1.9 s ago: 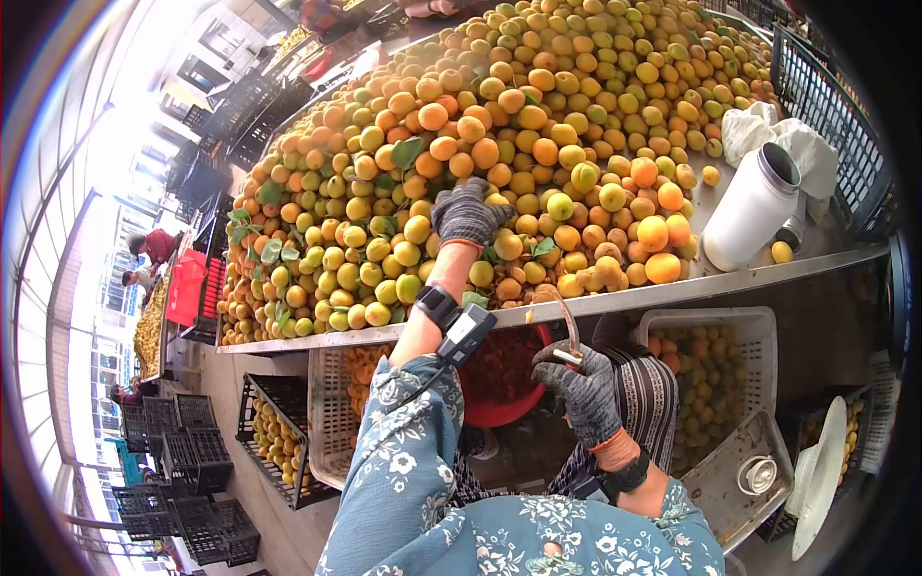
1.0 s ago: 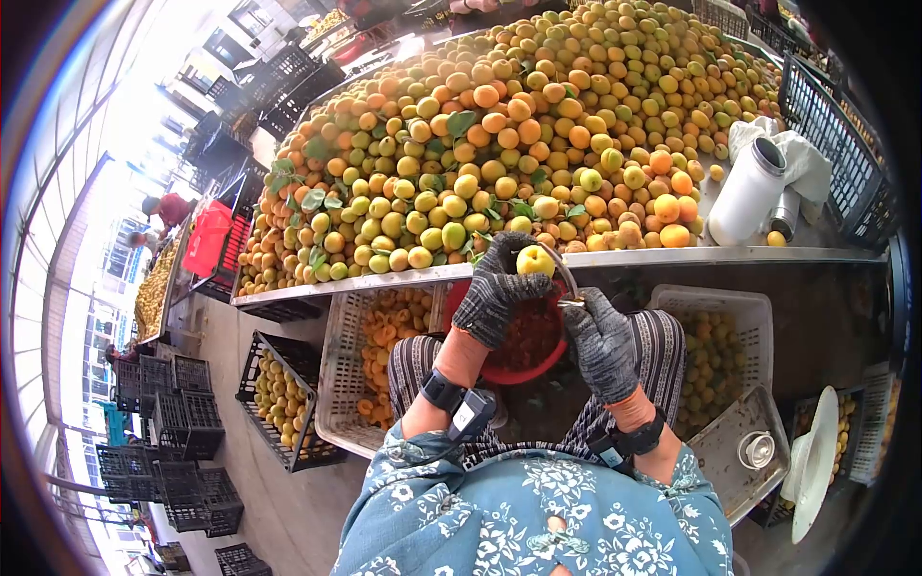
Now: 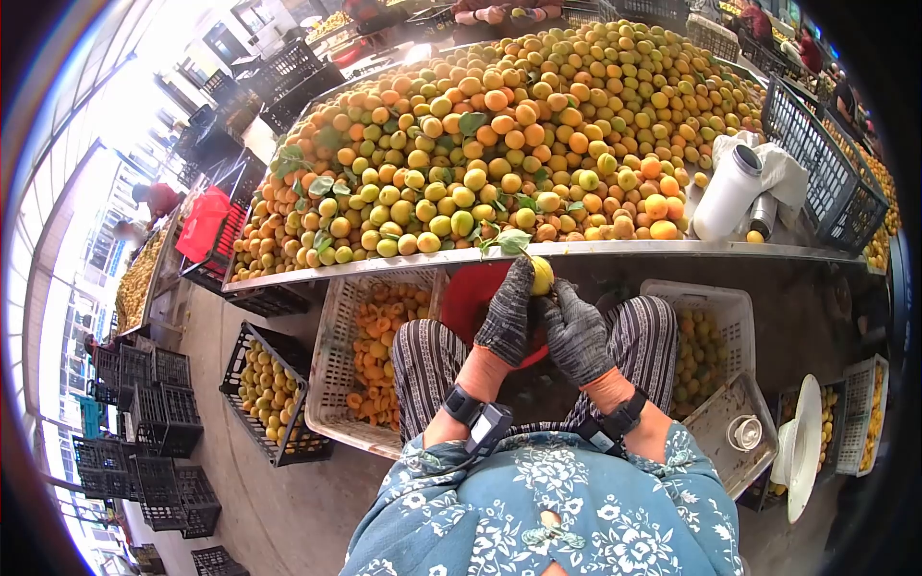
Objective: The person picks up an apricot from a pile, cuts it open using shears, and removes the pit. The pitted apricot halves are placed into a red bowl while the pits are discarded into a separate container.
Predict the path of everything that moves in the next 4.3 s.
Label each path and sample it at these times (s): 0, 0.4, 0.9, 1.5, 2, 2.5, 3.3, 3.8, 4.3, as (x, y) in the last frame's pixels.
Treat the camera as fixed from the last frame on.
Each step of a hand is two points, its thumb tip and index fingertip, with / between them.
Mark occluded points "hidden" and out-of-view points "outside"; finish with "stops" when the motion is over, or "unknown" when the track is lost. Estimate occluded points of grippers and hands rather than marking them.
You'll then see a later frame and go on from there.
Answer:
curved knife with red handle: (555, 292) (552, 297) (549, 298) (556, 296) (557, 294) (556, 303) (549, 310) (593, 290) (611, 280)
yellow apricot: (536, 275) (535, 281) (534, 284) (537, 281) (542, 281) (546, 291) (545, 300) (527, 298) (567, 308)
left hand: (524, 264)/(543, 264) (519, 260)/(540, 265) (521, 257)/(531, 260) (530, 267)/(544, 267) (519, 261)/(549, 269) (539, 269)/(547, 275) (538, 281)/(549, 281) (516, 271)/(543, 290) (548, 286)/(564, 287)
right hand: (545, 300)/(549, 281) (542, 306)/(547, 290) (543, 305)/(543, 287) (553, 308)/(557, 298) (551, 306)/(557, 289) (551, 311)/(558, 298) (545, 318)/(546, 310) (568, 315)/(579, 299) (578, 314)/(574, 291)

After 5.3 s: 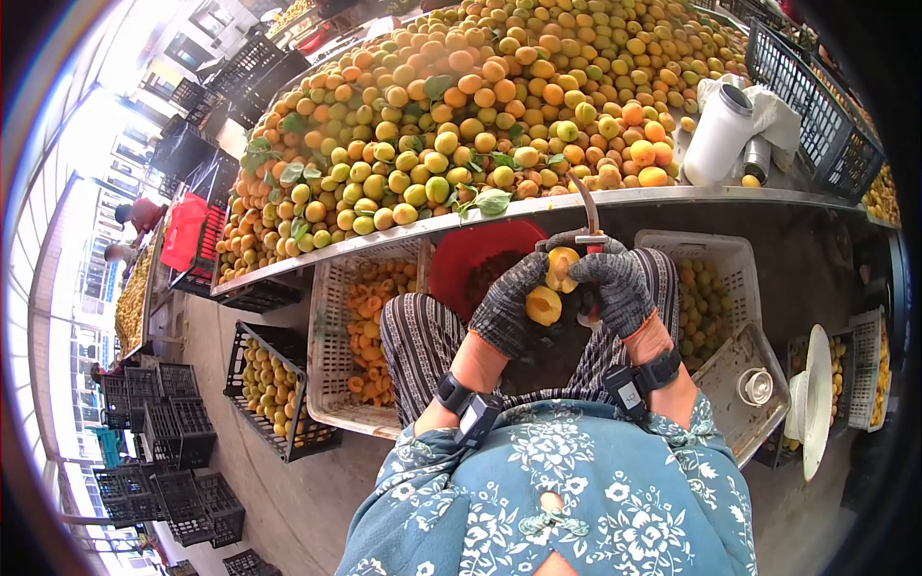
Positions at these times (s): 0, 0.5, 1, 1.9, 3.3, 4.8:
curved knife with red handle: (594, 236) (595, 249) (592, 251) (654, 205) (595, 203) (477, 249)
yellow apricot: (553, 287) (548, 294) (550, 288) (569, 302) (544, 283) (470, 264)
left hand: (532, 259)/(552, 253) (527, 259)/(552, 261) (561, 287)/(559, 245) (582, 310)/(585, 277) (561, 294)/(552, 272) (486, 268)/(468, 259)
right hand: (578, 268)/(557, 246) (571, 285)/(557, 248) (558, 271)/(567, 253) (610, 211)/(607, 201) (564, 195)/(568, 212) (471, 269)/(477, 258)

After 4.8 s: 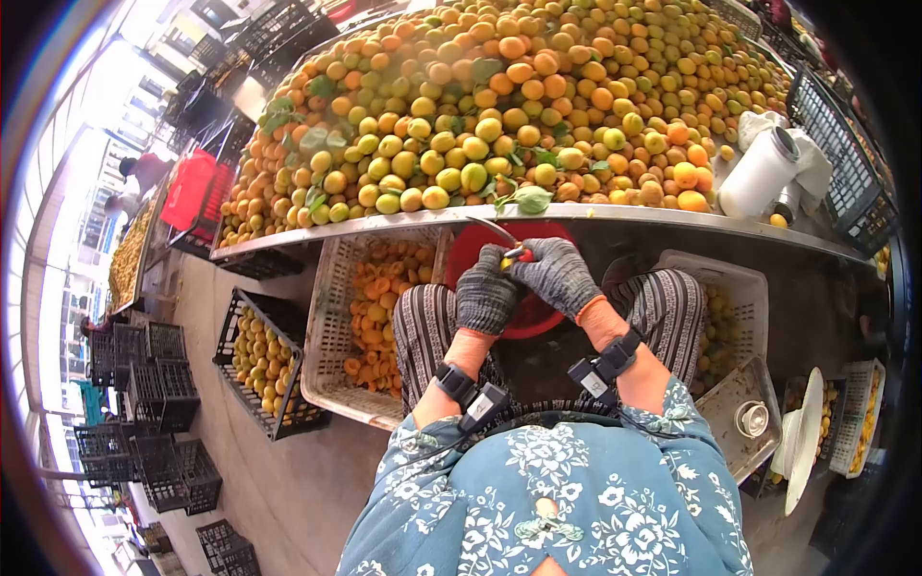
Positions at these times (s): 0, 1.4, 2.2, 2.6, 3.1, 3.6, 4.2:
curved knife with red handle: (516, 249) (665, 114) (553, 195) (561, 232) (530, 259) (544, 244) (522, 246)
yellow-green apricot: hidden hidden (539, 225) (504, 239) (494, 236) (504, 246) (515, 259)
left hand: (520, 270)/(503, 257) (524, 273)/(523, 260) (535, 233)/(554, 234) (506, 254)/(508, 222) (498, 254)/(501, 220) (525, 264)/(511, 230) (535, 270)/(524, 246)
right hand: (508, 269)/(513, 258) (654, 125)/(660, 125) (547, 228)/(543, 203) (551, 251)/(559, 244) (527, 270)/(529, 269) (543, 253)/(538, 247) (523, 256)/(524, 243)

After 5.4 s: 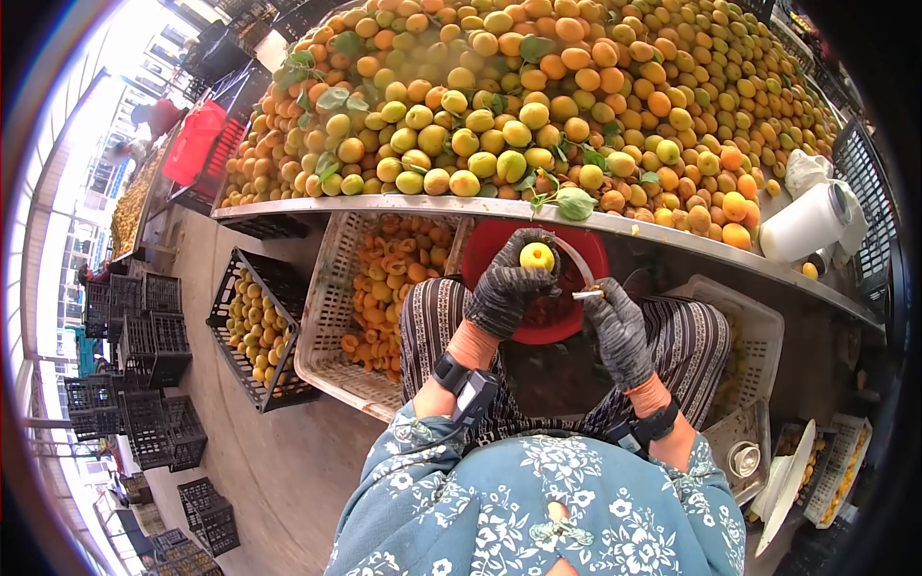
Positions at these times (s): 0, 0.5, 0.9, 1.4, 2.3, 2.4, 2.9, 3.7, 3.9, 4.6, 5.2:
curved knife with red handle: (591, 288) (577, 291) (572, 285) (572, 283) (581, 279) (582, 278) (570, 283) (578, 274) (581, 273) (564, 286) (578, 290)
yellow-green apricot: (537, 259) (538, 253) (553, 261) (545, 247) (566, 263) (567, 263) (555, 263) (565, 256) (567, 259) (553, 265) (551, 254)
left hand: (552, 282)/(549, 242) (542, 258)/(553, 233) (556, 260)/(566, 246) (520, 229)/(569, 244) (568, 247)/(576, 246) (577, 257)/(579, 251) (543, 237)/(563, 257) (563, 247)/(574, 247) (564, 246)/(568, 241) (548, 238)/(554, 253) (540, 229)/(554, 240)
right hand: (586, 296)/(583, 291) (570, 303)/(576, 297) (564, 292)/(571, 273) (565, 292)/(571, 279) (574, 288)/(581, 278) (576, 288)/(583, 277) (567, 294)/(574, 280) (574, 283)/(581, 273) (575, 281)/(582, 273) (561, 296)/(571, 292) (569, 299)/(571, 288)

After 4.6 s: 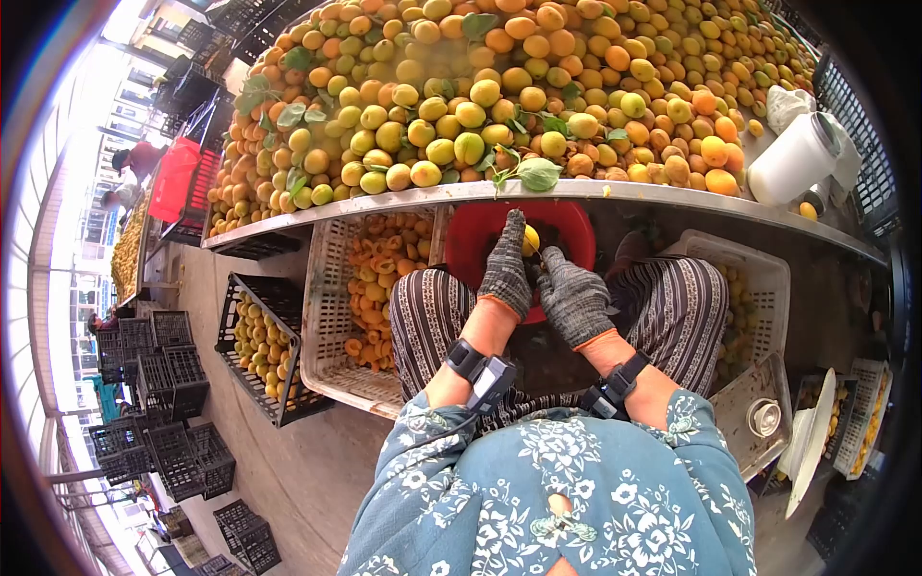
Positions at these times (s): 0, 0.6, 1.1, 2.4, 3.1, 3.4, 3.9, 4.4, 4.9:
curved knife with red handle: (540, 261) (553, 262) (564, 239) (578, 239) (581, 232) (574, 241) (571, 243) (554, 235) (690, 117)
yellow-green apricot: (526, 240) (520, 230) (546, 259) (551, 259) (554, 267) (553, 263) (554, 266) (403, 238) hidden
left hand: (515, 214)/(526, 228) (504, 206)/(521, 214) (543, 227)/(559, 236) (538, 246)/(546, 240) (570, 276)/(572, 250) (570, 283)/(566, 262) (571, 280)/(565, 262) (407, 229)/(413, 223) (492, 207)/(489, 197)
right hand: (538, 271)/(549, 265) (544, 273)/(546, 261) (549, 274)/(548, 230) (561, 261)/(564, 236) (567, 248)/(558, 237) (564, 262)/(561, 253) (565, 266)/(564, 254) (545, 255)/(556, 241) (659, 125)/(663, 124)

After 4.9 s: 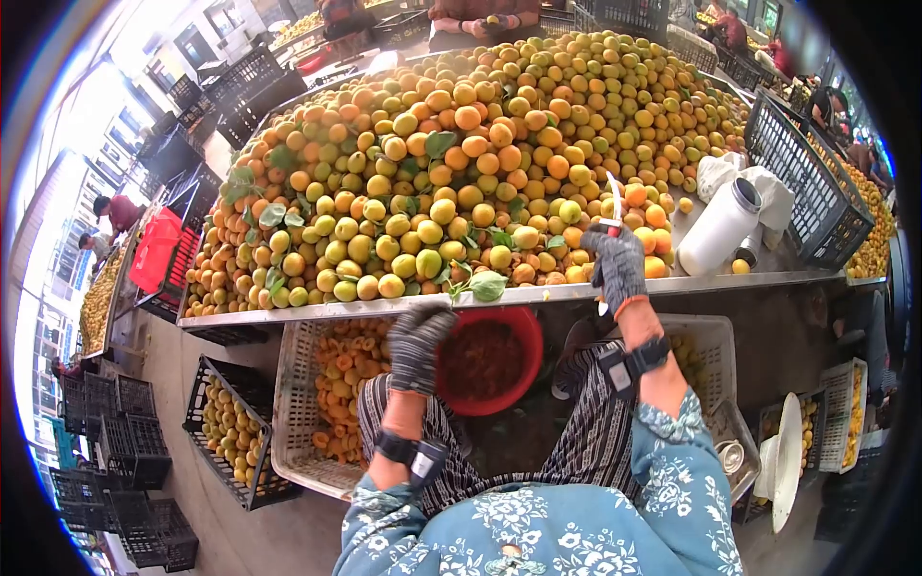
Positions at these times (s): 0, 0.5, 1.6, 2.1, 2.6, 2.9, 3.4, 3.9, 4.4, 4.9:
curved knife with red handle: (615, 220) (597, 153) (503, 257) (500, 322) (489, 340) (488, 339) (490, 332) (491, 334) (501, 332) (494, 339)
yellow-orange apricot: hidden hidden (480, 280) (441, 311) (447, 313) (452, 315) (470, 319) (460, 313) (468, 320) (480, 322)
left hand: (449, 318)/(447, 309) (497, 355)/(491, 350) (477, 322)/(490, 314) (441, 324)/(445, 291) (451, 329)/(456, 298) (455, 323)/(462, 299) (474, 318)/(481, 305) (469, 300)/(468, 295) (480, 320)/(471, 293) (471, 314)/(479, 311)
right hand: (588, 233)/(592, 230) (579, 164)/(590, 159) (486, 295)/(477, 257) (494, 333)/(496, 323) (485, 349)/(489, 347) (484, 347)/(485, 343) (486, 340)/(485, 328) (491, 344)/(489, 339) (498, 340)/(495, 333) (488, 345)/(492, 337)

